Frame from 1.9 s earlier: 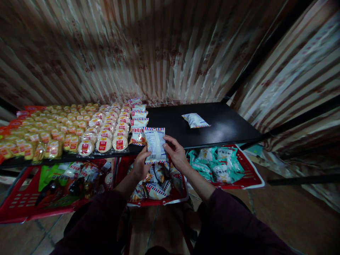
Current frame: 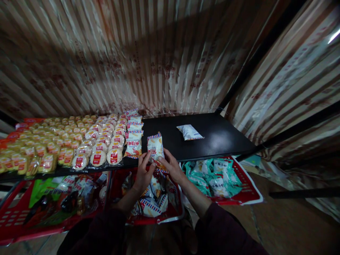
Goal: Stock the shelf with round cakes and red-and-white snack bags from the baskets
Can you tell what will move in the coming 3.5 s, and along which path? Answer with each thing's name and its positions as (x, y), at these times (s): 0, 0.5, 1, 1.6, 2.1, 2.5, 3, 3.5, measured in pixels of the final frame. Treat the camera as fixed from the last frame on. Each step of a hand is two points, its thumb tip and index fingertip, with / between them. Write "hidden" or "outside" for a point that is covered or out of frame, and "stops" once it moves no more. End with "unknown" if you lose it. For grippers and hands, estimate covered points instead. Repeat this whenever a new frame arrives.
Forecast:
red-and-white snack bag: (156, 150) (154, 145) (157, 142) (155, 138) (155, 131) (155, 124) (153, 120) (150, 116)
left hand: (153, 163)/(152, 151) (152, 159)/(152, 148) (152, 156)/(154, 144) (152, 153)/(153, 141) (154, 144)/(152, 135) (155, 135)/(151, 128) (155, 128)/(150, 123) (155, 120)/(149, 120)
right hand: (159, 158)/(157, 147) (159, 152)/(158, 144) (161, 147)/(159, 142) (161, 141)/(159, 141) (161, 134)/(159, 134) (160, 129)/(158, 129) (159, 124)/(157, 124) (156, 120)/(155, 120)

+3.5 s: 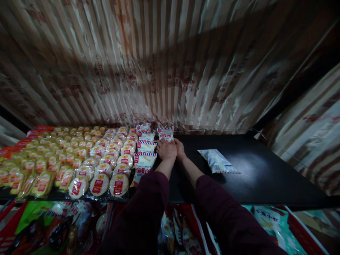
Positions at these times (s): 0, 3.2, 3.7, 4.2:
red-and-white snack bag: (166, 136) (160, 141) stops
left hand: (171, 141)/(163, 139) (174, 196)/(175, 188) unknown
right hand: (171, 140)/(169, 138) (172, 192)/(165, 181) (161, 254)/(152, 242) outside

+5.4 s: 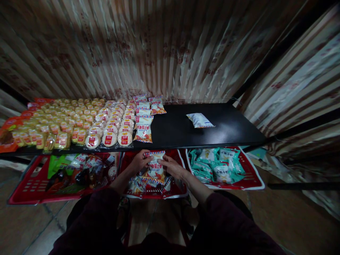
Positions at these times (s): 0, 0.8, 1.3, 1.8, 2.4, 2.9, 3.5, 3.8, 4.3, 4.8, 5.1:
red-and-white snack bag: (155, 165) (160, 159) (161, 159) (163, 157) (165, 150) (167, 150) (163, 155) (160, 156) (157, 154) stops
left hand: (155, 157)/(151, 153) (158, 166)/(157, 162) (158, 165)/(157, 162) (160, 162)/(159, 159) (156, 152)/(153, 142) (163, 160)/(163, 147) (162, 158)/(162, 151) (163, 159)/(160, 151) (155, 157)/(157, 149) (153, 154)/(157, 147) (152, 154)/(156, 147)
right hand: (157, 161)/(155, 158) (163, 153)/(162, 151) (167, 147)/(162, 148) (171, 145)/(164, 145) (169, 147)/(164, 147) (174, 146)/(166, 147) (169, 150)/(167, 147) (166, 153)/(166, 149) (165, 152)/(163, 149) stops

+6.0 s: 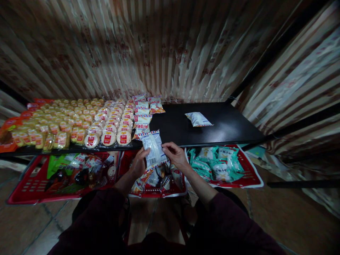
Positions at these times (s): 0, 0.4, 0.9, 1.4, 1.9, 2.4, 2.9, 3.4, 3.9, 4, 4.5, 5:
red-and-white snack bag: (154, 149) (154, 149) (154, 149) (158, 150) (160, 150) (161, 149) (163, 148) (166, 145) (166, 141) (166, 140) (167, 135) (168, 129)
left hand: (151, 149)/(153, 142) (151, 148)/(153, 142) (150, 147)/(155, 142) (152, 149)/(154, 141) (157, 153)/(153, 140) (158, 156)/(154, 141) (156, 153)/(154, 141) (156, 153)/(156, 149) (157, 151)/(156, 147) (158, 150)/(156, 147) (159, 143)/(156, 142) (161, 138)/(157, 137)
right hand: (163, 149)/(162, 147) (163, 149)/(161, 147) (165, 150)/(161, 146) (166, 150)/(162, 145) (166, 151)/(160, 144) (165, 154)/(159, 146) (165, 150)/(163, 141) (170, 144)/(167, 141) (170, 140)/(169, 137) (170, 139)/(170, 136) (171, 137)/(171, 131) (171, 136)/(172, 127)

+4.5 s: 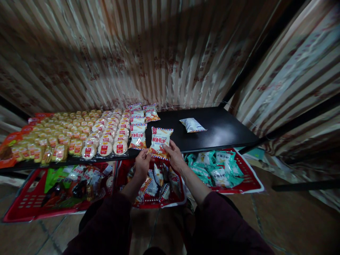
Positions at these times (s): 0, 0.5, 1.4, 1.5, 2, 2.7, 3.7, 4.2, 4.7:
red-and-white snack bag: (160, 142) (161, 137) (160, 133) (160, 132) (160, 131) (160, 125) (154, 121) stops
left hand: (153, 151)/(151, 150) (155, 146)/(152, 145) (154, 143)/(152, 141) (154, 144)/(152, 140) (155, 147)/(154, 138) (159, 143)/(159, 134) (157, 137)/(155, 127) (156, 136)/(154, 127) (157, 139)/(158, 128)
right hand: (163, 145)/(164, 139) (164, 143)/(166, 134) (163, 138)/(164, 132) (163, 137)/(164, 131) (163, 135)/(164, 130) (163, 129)/(163, 128) (160, 125)/(160, 122) stops

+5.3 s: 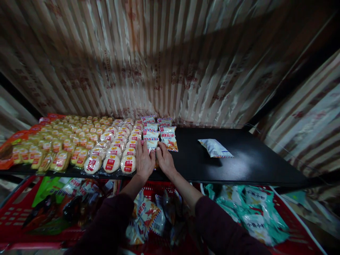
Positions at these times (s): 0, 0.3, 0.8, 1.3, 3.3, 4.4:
left hand: (152, 150)/(146, 141) (151, 150)/(145, 140) (151, 145)/(145, 135) (159, 132)/(161, 129) (163, 128)/(162, 130) (171, 151)/(175, 149)
right hand: (158, 148)/(156, 142) (157, 148)/(157, 141) (160, 139)/(159, 133) (170, 134)/(169, 128) unknown

